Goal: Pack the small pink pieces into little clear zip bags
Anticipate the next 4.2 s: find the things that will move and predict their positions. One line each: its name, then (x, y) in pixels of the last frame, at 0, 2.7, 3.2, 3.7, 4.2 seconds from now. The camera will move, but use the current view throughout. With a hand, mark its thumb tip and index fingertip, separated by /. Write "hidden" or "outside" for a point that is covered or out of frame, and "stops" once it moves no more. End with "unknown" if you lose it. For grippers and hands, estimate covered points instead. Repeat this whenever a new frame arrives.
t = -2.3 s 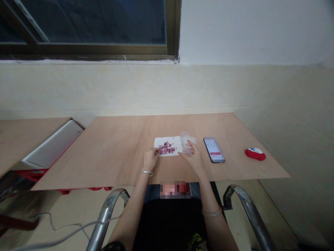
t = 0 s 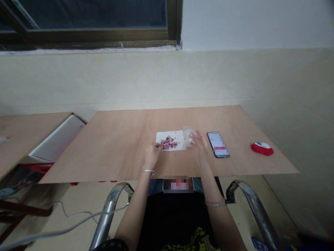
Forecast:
right hand: (193, 137)/(195, 130) (186, 142)/(191, 133) stops

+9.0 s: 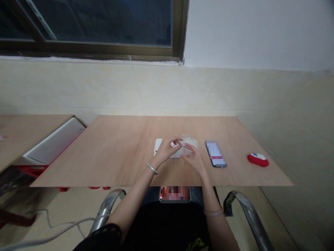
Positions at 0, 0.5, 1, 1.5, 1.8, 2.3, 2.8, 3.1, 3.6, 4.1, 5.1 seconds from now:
small clear zip bag: (185, 149) (185, 150) (187, 148) (187, 149) (182, 150) (181, 150) (178, 150) (178, 151) (179, 150) (176, 151) (174, 150)
left hand: (181, 145)/(182, 141) (174, 146)/(175, 146) (161, 155)/(161, 154) (165, 153)/(163, 155) (174, 144)/(172, 145) (179, 144)/(177, 145) (178, 144)/(178, 144) (176, 144)/(177, 146) (175, 144)/(175, 145) stops
right hand: (181, 155)/(185, 144) (181, 155)/(184, 144) (183, 153)/(186, 143) (182, 153)/(186, 143) (177, 153)/(182, 142) (176, 152)/(181, 141) (179, 148)/(185, 140) (182, 149)/(184, 143) (186, 145)/(185, 146) (182, 145)/(181, 145) (175, 143)/(174, 146)

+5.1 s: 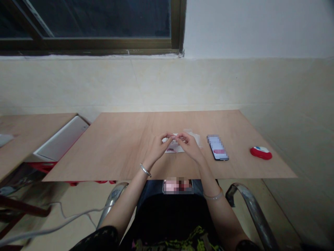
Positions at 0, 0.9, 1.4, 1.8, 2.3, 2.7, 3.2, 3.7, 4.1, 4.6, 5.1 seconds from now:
small clear zip bag: (175, 144) (163, 140) (150, 145) (146, 144) stops
small clear zip bag: hidden hidden hidden hidden hidden hidden (196, 140) (194, 140) (184, 142) (179, 146) (181, 146)
left hand: (175, 137)/(176, 138) (163, 133)/(164, 134) (149, 139)/(148, 139) (147, 141)/(147, 139) (147, 139)/(146, 133) (174, 134)/(174, 132) (192, 144)/(193, 145) (193, 135)/(194, 134) (184, 141)/(185, 137) (178, 142)/(180, 143) (174, 147)/(180, 143)
right hand: (176, 138)/(175, 140) (163, 134)/(164, 136) (148, 136)/(149, 136) (145, 137)/(147, 134) (152, 139)/(149, 139) (176, 137)/(174, 135) (199, 142)/(199, 140) (197, 134)/(203, 136) (185, 138)/(182, 141) (181, 141)/(179, 144) (181, 145)/(181, 146)

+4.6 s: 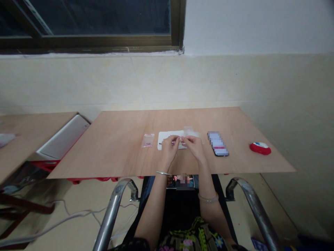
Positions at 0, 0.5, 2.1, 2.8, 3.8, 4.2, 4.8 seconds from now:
small clear zip bag: (180, 142) (182, 142) (173, 138) (175, 138) (183, 145) (183, 143) (191, 142)
left hand: (179, 138)/(181, 139) (175, 143)/(181, 140) (168, 143)/(171, 137) (169, 143)/(172, 138) (178, 149)/(182, 146) (179, 149)/(182, 142) (164, 144)/(166, 142)
right hand: (182, 137)/(180, 141) (182, 141)/(182, 142) (189, 192)/(188, 176) (191, 192)/(188, 174) (186, 158)/(195, 137) (179, 152)/(180, 136) (185, 146)/(190, 136)

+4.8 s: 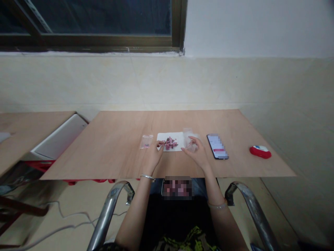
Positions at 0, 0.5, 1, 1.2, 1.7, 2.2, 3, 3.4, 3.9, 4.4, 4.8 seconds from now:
small clear zip bag: (190, 144) (192, 141) (192, 137) (190, 136) (187, 137) (182, 136) (176, 138) (178, 136) stops
left hand: (163, 146)/(165, 144) (161, 145)/(161, 145) (166, 145)/(165, 145) (167, 147)/(167, 147) (167, 147)/(169, 146) (167, 147)/(169, 145) (169, 132)/(171, 130) (164, 149)/(165, 147) (165, 149)/(168, 148) (172, 133)/(173, 130) (168, 134)/(169, 132)
right hand: (184, 148)/(189, 138) (185, 145)/(193, 134) (185, 140)/(193, 130) (184, 139)/(192, 130) (180, 141)/(188, 131) (176, 137)/(184, 128) (170, 140)/(177, 130) (171, 138)/(179, 129) (171, 137)/(178, 127) (172, 141)/(177, 129) (172, 137)/(178, 129)

